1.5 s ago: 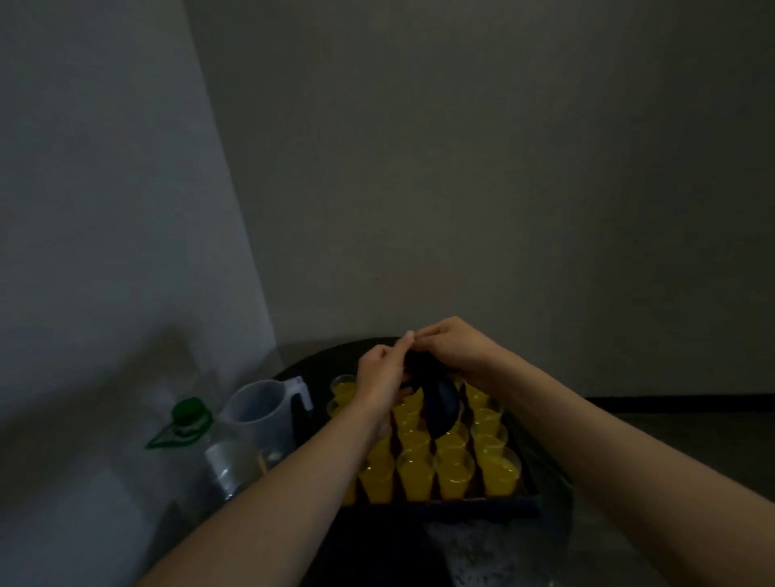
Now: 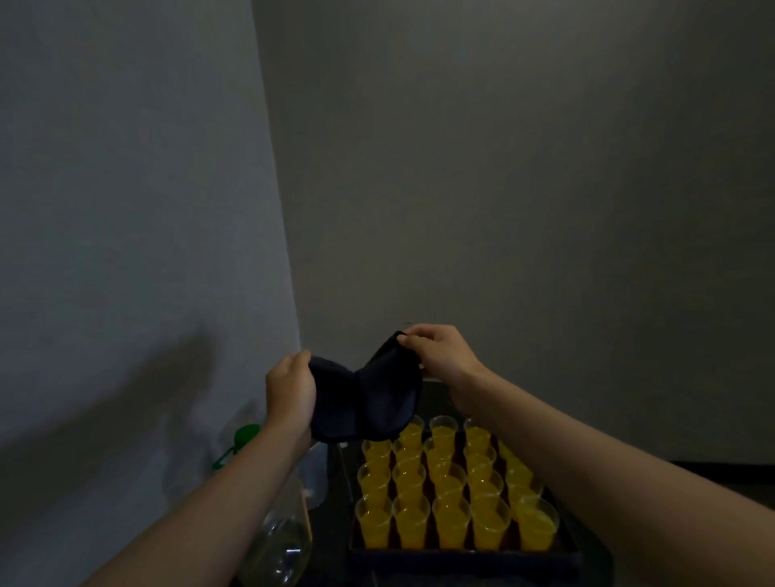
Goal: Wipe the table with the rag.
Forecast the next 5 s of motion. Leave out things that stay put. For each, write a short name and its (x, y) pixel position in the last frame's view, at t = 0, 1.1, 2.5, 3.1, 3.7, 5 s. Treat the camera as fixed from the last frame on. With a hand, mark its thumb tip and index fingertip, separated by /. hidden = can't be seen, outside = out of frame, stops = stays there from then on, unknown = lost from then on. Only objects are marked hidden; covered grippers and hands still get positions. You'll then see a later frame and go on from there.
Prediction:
dark navy rag: (366, 399) (390, 368) (379, 376) (389, 367) (368, 367) outside
left hand: (305, 358)/(319, 367) (305, 348)/(307, 356) (361, 330)/(377, 335) (363, 348)/(362, 339) (329, 342)/(332, 341) outside
right hand: (399, 334)/(392, 344) (435, 277)/(428, 284) (405, 332)/(388, 360) (409, 339)/(412, 320) (399, 330)/(396, 333) outside/(328, 582)

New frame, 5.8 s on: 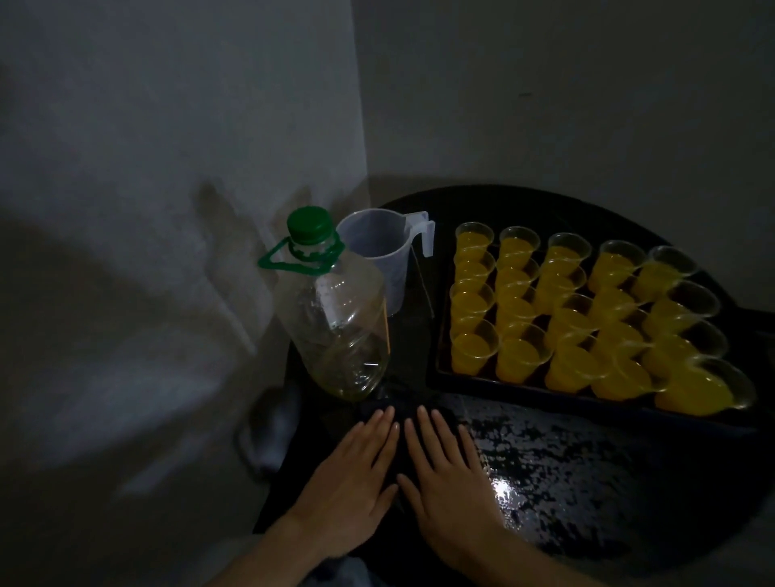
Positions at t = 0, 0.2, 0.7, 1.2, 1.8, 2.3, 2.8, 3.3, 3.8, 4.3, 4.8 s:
dark navy rag: (398, 450) (401, 452) (431, 426) stops
left hand: (394, 482)/(388, 430) (387, 489)/(391, 424) (454, 445)/(451, 375) (508, 277)/(487, 231) (420, 290)/(421, 281) (443, 301)/(449, 305) (449, 309)/(446, 312) (451, 311)/(450, 320) (447, 310)/(443, 322) (445, 312)/(445, 321) (448, 313)/(452, 320)
right hand: (404, 463)/(414, 434) (400, 472)/(420, 433) (468, 457)/(472, 394) (756, 305)/outside (754, 299)/(753, 299) (689, 349)/(697, 346) (691, 341)/(702, 358) (692, 337)/(709, 363) stops

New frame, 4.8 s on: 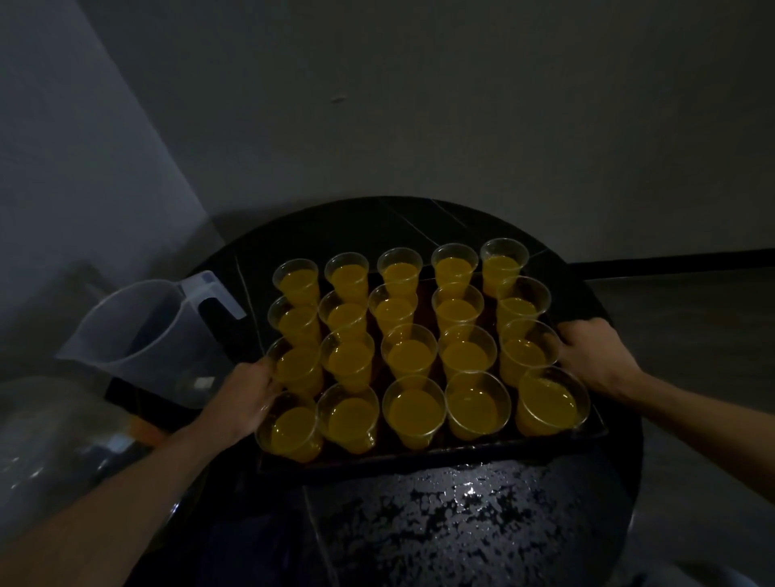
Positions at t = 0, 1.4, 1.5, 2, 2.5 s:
dark tray of juice cups: (412, 358) (417, 273) (418, 265) (413, 257) (405, 262)
left hand: (283, 378)/(279, 391) (298, 298)/(292, 308) (298, 294)/(292, 303) (309, 272)/(304, 285) (299, 276)/(292, 285)
right hand: (543, 336)/(558, 360) (539, 250)/(553, 272) (538, 244)/(551, 267) (520, 243)/(534, 264) (512, 250)/(521, 267)

